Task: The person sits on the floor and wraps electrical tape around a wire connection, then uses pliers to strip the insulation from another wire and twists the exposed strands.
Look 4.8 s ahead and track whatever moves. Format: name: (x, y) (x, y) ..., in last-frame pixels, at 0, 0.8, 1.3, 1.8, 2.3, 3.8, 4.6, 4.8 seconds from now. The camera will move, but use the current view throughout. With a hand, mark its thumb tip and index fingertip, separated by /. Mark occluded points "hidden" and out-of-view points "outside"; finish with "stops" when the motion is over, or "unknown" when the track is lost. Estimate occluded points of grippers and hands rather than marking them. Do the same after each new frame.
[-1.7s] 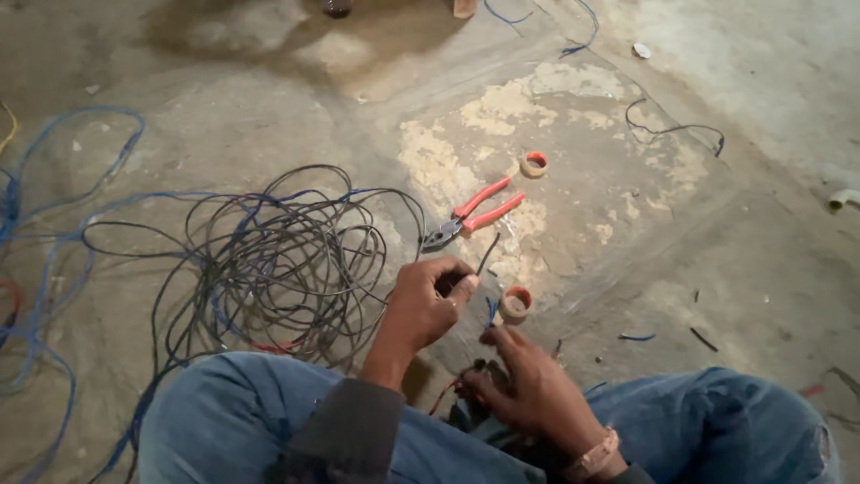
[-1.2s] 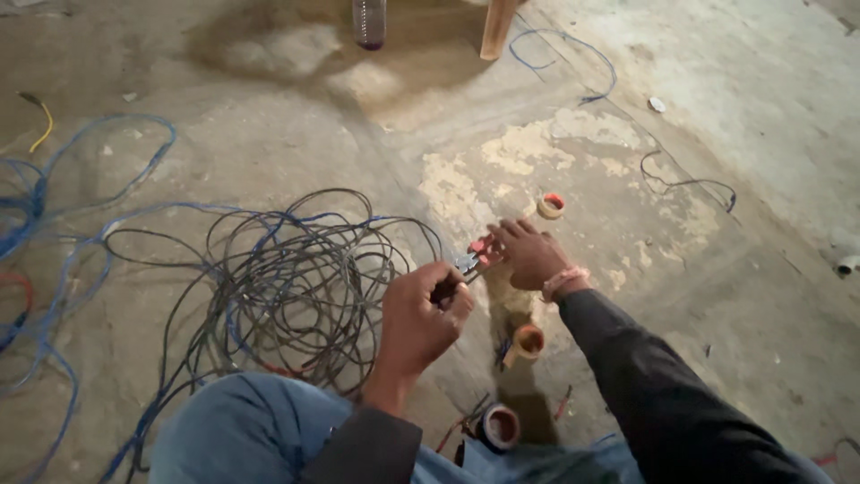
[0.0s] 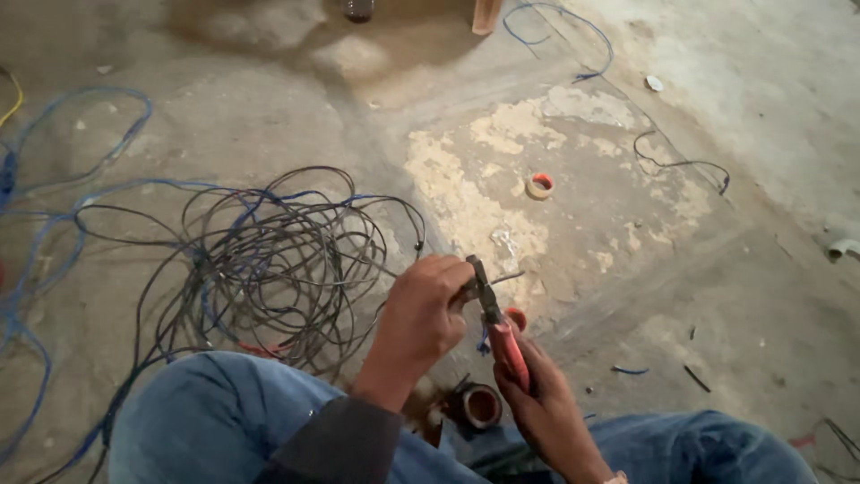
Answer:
red-handled pliers: (500, 329) (505, 328) (507, 336) (503, 339) (502, 333) (542, 368) (538, 391) (534, 374)
long black wire: (476, 286) (488, 288) (484, 294) (483, 295) (482, 292) (485, 302) (501, 316) (476, 305)
left hand: (457, 298)/(460, 289) (483, 295)/(477, 293) (486, 300)/(473, 294) (478, 309)/(473, 298) (483, 298)/(478, 306) (533, 355)/(496, 348) (537, 328)/(511, 321) (506, 335)/(468, 332)
right hand: (503, 376)/(505, 334) (500, 393)/(485, 350) (496, 397)/(486, 354) (504, 404)/(483, 353) (495, 399)/(494, 332) (528, 397)/(525, 359) (523, 356)/(508, 341) (515, 377)/(513, 357)

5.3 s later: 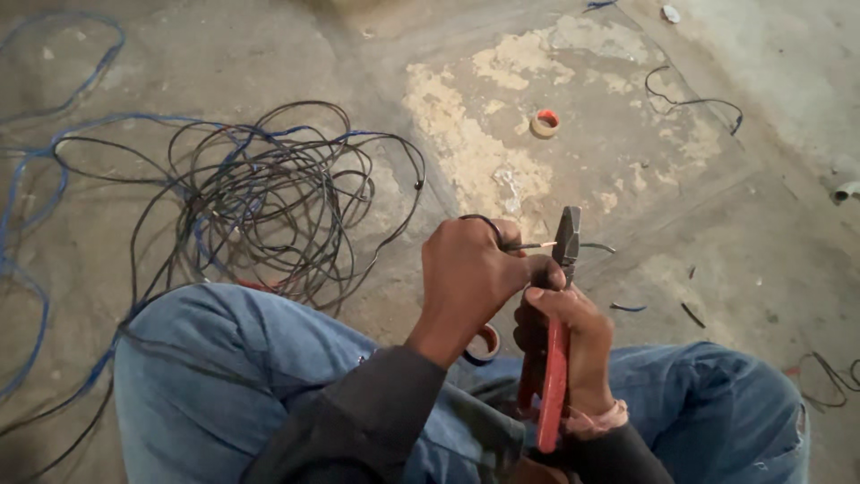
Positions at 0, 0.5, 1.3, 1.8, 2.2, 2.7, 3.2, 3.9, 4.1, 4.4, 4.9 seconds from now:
red-handled pliers: (556, 325) (578, 322) (484, 282) (568, 287) (572, 260) (569, 213) stops
long black wire: (519, 246) (521, 231) (438, 189) (435, 166) (481, 197) (531, 242) (541, 232) (532, 244) (529, 244) (518, 235) (497, 227)
left hand: (557, 266)/(510, 274) (499, 190)/(500, 243) (392, 177)/(405, 211) (423, 169)/(435, 208) (476, 200)/(486, 197) (526, 246)/(534, 234) (522, 230)/(530, 191) (523, 257)/(530, 249) (532, 254)/(534, 251) (523, 246)/(520, 247) (506, 230)/(503, 232)
right hand: (541, 288)/(545, 286) (560, 301)/(544, 301) (486, 243)/(475, 252) (557, 264)/(558, 275) (563, 271)/(578, 267) (556, 233)/(548, 231) (545, 236)/(540, 234) (559, 235)/(553, 229) (561, 229)/(553, 231) (552, 230)/(545, 237) (554, 229)/(545, 230)

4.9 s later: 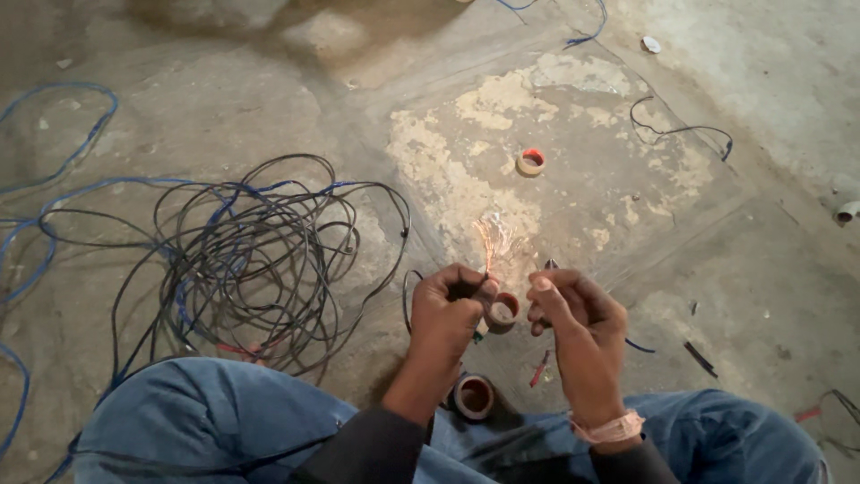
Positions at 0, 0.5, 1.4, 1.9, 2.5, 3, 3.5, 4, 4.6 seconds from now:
long black wire: (485, 280) (486, 279) (495, 275) (490, 281) (499, 262) (523, 267) (499, 277) (503, 278) (511, 280)
left hand: (496, 283)/(492, 285) (494, 282)/(488, 287) (497, 285)/(486, 286) (494, 281)/(492, 278) (506, 270)/(490, 273) (475, 253)/(470, 221) (490, 284)/(492, 280) (492, 282)/(490, 274) (486, 257)/(488, 254)
right hand: (545, 284)/(535, 285) (540, 291)/(537, 281) (520, 302)/(515, 286) (506, 309)/(493, 276) (483, 309)/(485, 302) (516, 291)/(498, 294) (499, 306)/(482, 299) (513, 291)/(504, 282) (528, 285)/(512, 297)

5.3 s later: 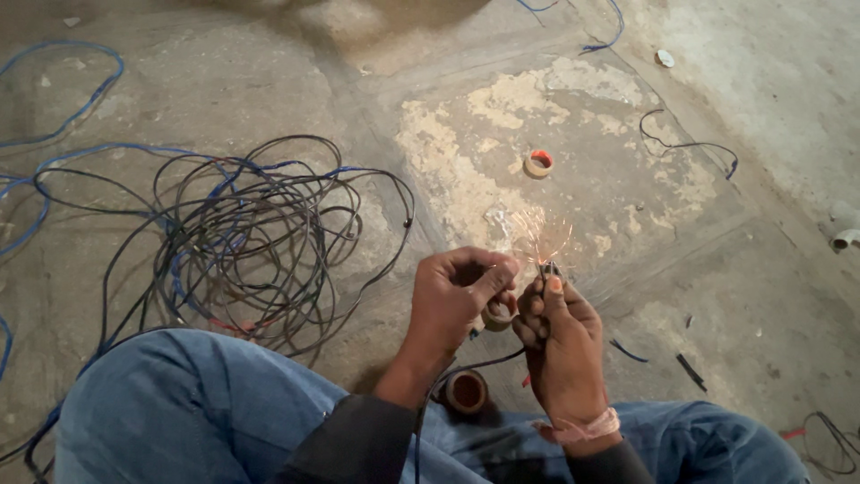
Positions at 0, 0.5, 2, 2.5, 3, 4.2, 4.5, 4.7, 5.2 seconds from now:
long black wire: (543, 273) (548, 271) (513, 281) (518, 279) (513, 279) (499, 287) (502, 285) (504, 284) (531, 275)
left hand: (510, 265)/(512, 269) (516, 278)/(517, 281) (494, 259)/(498, 258) (489, 251)/(491, 244) (492, 253)/(498, 252) (496, 263)/(481, 232) (495, 260)/(479, 232) (493, 256)/(479, 228) (467, 231)/(476, 229)
right hand: (555, 280)/(536, 297) (559, 279)/(543, 295) (532, 284)/(510, 294) (533, 282)/(516, 291) (529, 285)/(505, 295) (512, 290)/(502, 315) (518, 289)/(502, 305) (519, 289)/(501, 303) (541, 283)/(526, 302)

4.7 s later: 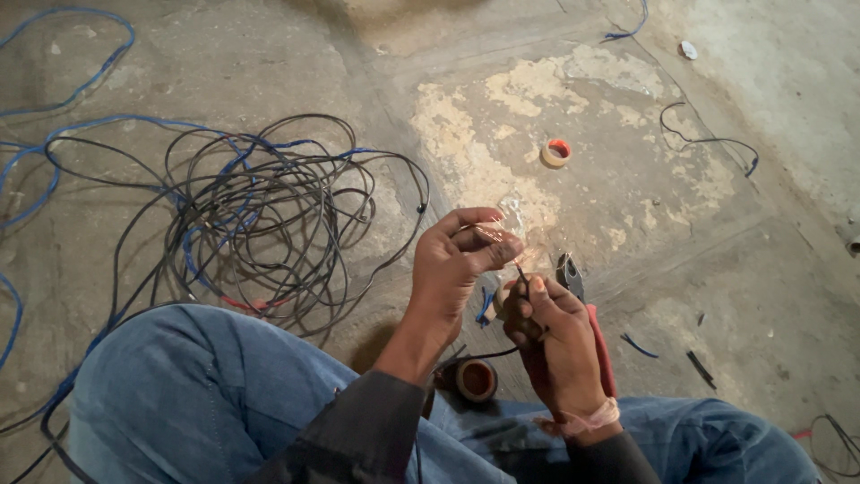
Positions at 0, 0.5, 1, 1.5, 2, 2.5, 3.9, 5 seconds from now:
long black wire: (521, 274) (551, 266) (574, 261) (547, 256) (558, 273) (553, 263) (556, 275) (548, 274)
left hand: (512, 246)/(498, 217) (488, 219)/(496, 217) (542, 313)/(546, 315) (539, 280)/(528, 293) (546, 297)/(535, 308) (545, 292)/(534, 303) (542, 310)/(543, 313) (542, 303)/(541, 307)
right hand: (536, 280)/(517, 293) (560, 275)/(544, 294) (583, 266)/(565, 265) (564, 277)/(559, 261) (591, 262)/(567, 254) (563, 273)/(552, 256) (576, 259)/(560, 252) (559, 267)/(545, 256)

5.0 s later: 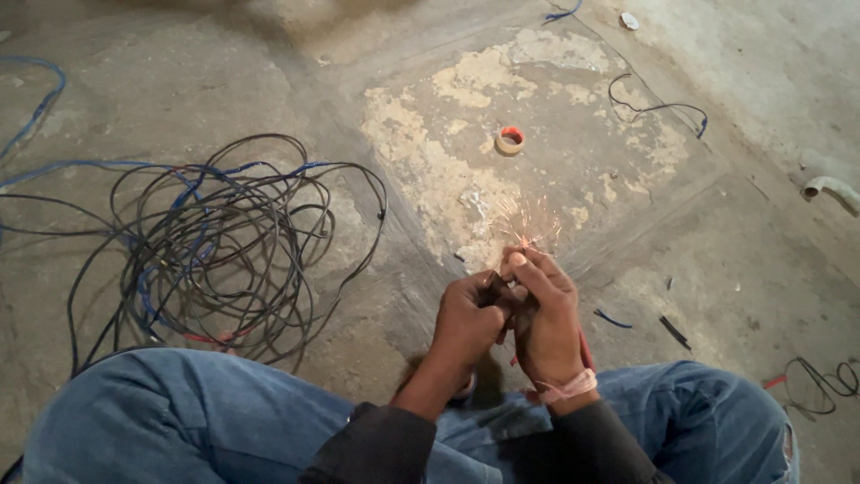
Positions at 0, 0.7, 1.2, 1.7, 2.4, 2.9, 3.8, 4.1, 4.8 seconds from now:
left hand: (516, 298)/(515, 302) (509, 305)/(515, 302) (512, 304)/(519, 299) (518, 297)/(520, 302) (525, 290)/(517, 303) (525, 291)/(514, 303) (524, 286)/(514, 302) stops
right hand: (524, 262)/(510, 252) (509, 256)/(497, 256) (522, 260)/(512, 253) (522, 260)/(514, 255) (527, 257)/(519, 256) (528, 256)/(523, 244) (553, 254)/(539, 252) (545, 257)/(532, 259) (541, 259)/(531, 253)

